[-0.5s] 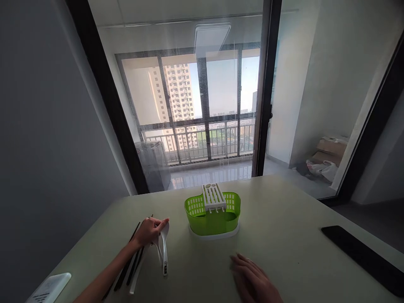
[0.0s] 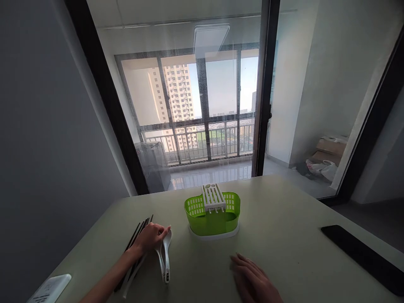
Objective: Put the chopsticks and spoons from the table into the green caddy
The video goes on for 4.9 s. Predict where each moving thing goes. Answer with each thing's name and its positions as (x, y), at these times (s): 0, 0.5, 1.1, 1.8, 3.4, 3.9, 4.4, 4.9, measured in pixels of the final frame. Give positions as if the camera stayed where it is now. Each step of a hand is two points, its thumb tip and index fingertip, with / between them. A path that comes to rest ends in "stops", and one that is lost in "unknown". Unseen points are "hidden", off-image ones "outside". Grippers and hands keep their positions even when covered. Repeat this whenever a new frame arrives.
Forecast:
green utensil caddy: (213, 215) (213, 215) (213, 213) (155, 198) (148, 202) stops
white soup spoon: (133, 274) (137, 269) (143, 259) stops
left hand: (172, 227)/(160, 242) (173, 222)/(166, 227) (228, 223)/(222, 200) (151, 194)/(149, 187) unknown

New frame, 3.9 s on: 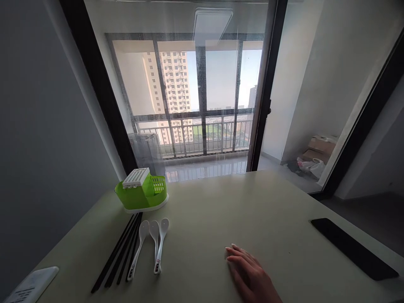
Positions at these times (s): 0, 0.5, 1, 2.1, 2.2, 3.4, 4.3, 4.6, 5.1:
green utensil caddy: (142, 194) (142, 194) (142, 194) (142, 194) (142, 194) (163, 189) (198, 188) stops
white soup spoon: (156, 243) (156, 243) (156, 243) (156, 243) (156, 243) (156, 243) (156, 243) (154, 231) (188, 223)
white soup spoon: (162, 242) (162, 242) (162, 242) (162, 242) (162, 242) (162, 242) (162, 242) (161, 243) (180, 226)

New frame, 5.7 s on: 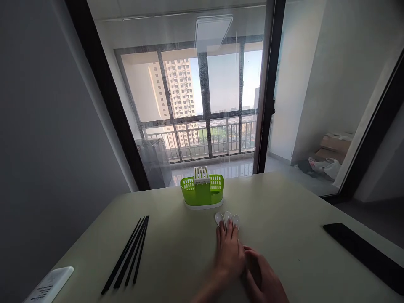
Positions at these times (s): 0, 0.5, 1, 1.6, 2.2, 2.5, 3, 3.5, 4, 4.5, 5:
white soup spoon: (228, 219) (232, 236) stops
white soup spoon: (236, 223) (234, 239) stops
pair of black chopsticks: (123, 256) (123, 256) hidden hidden (185, 258) (163, 251) (167, 234) (177, 234) (172, 230) (177, 177) (185, 176)
pair of black chopsticks: (140, 251) (140, 251) (149, 250) (205, 252) (203, 258) stops
left hand: (240, 245)/(237, 226) (171, 228)/(169, 215) (156, 246)/(155, 231) (209, 246)/(205, 229) (191, 238)/(188, 229) (172, 237)/(172, 237) (176, 231)/(179, 231) (184, 232)/(186, 234) (183, 235)/(188, 236) (160, 220)/(169, 222) (171, 223)/(177, 227)
right hand: (246, 266)/(243, 252) (246, 267)/(245, 254) (245, 270)/(243, 254) (244, 270)/(241, 256) (243, 268)/(241, 257) (242, 268)/(241, 256) (250, 264)/(248, 256) (188, 235)/(185, 219) (171, 214)/(174, 225) (191, 161)/(190, 170) (192, 162)/(194, 165)

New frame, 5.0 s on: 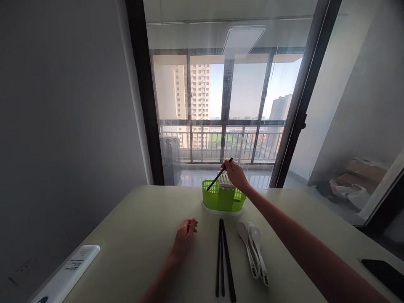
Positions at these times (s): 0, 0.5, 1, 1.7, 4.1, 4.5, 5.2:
pair of black chopsticks: (220, 174) (220, 184) (216, 182) (221, 186) (219, 180) stops
pair of black chopsticks: (228, 260) (228, 260) (228, 260) (228, 260) (236, 264) (248, 270) (250, 272)
left hand: (195, 219)/(198, 224) (196, 220)/(199, 226) (200, 224)/(201, 230) (202, 225)/(202, 232) (203, 227)/(203, 232) (199, 186)/(194, 184) (218, 175)/(219, 173)
right hand: (222, 162)/(222, 166) (216, 179)/(218, 177) (214, 177)/(214, 174) (217, 178)/(218, 176) (225, 240)/(230, 251) (243, 262)/(250, 278) (244, 274)/(249, 286)

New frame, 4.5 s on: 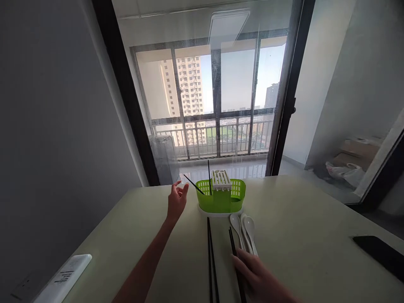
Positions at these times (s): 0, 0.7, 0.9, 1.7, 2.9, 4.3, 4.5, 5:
pair of black chopsticks: (211, 260) (211, 260) (211, 260) (211, 260) (211, 260) (197, 241) (196, 230) (195, 160)
pair of black chopsticks: (237, 265) (240, 266) (241, 264) (249, 243) (208, 176) stops
left hand: (187, 186)/(184, 183) (207, 171)/(209, 169) (205, 173)/(207, 170) (250, 220)/(249, 234) (210, 164)/(206, 164) (199, 240)/(201, 245) (198, 222)/(197, 227) (196, 159)/(193, 159)
right hand: (232, 258)/(241, 272) (234, 270)/(240, 281) (235, 266)/(237, 276) (246, 258)/(249, 272) (247, 262)/(240, 259) (252, 261)/(246, 263) (251, 258)/(246, 262) (251, 261)/(248, 267)

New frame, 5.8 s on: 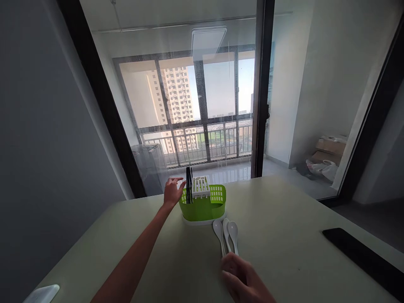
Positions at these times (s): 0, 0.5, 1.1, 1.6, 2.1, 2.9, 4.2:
white soup spoon: (221, 239) (223, 246) (218, 245) (162, 201) (176, 194) (188, 201) (188, 201)
white soup spoon: (227, 239) (227, 239) (227, 239) (227, 239) (227, 239) (227, 239) (159, 197)
left hand: (185, 180)/(184, 180) (225, 235)/(221, 225) (209, 233)/(214, 235) (152, 205)/(156, 203) (166, 194)/(172, 190) (191, 219)/(195, 212) (155, 194)/(153, 189)
right hand: (222, 270)/(225, 277) (248, 241)/(247, 256) (244, 241)/(246, 258) stops

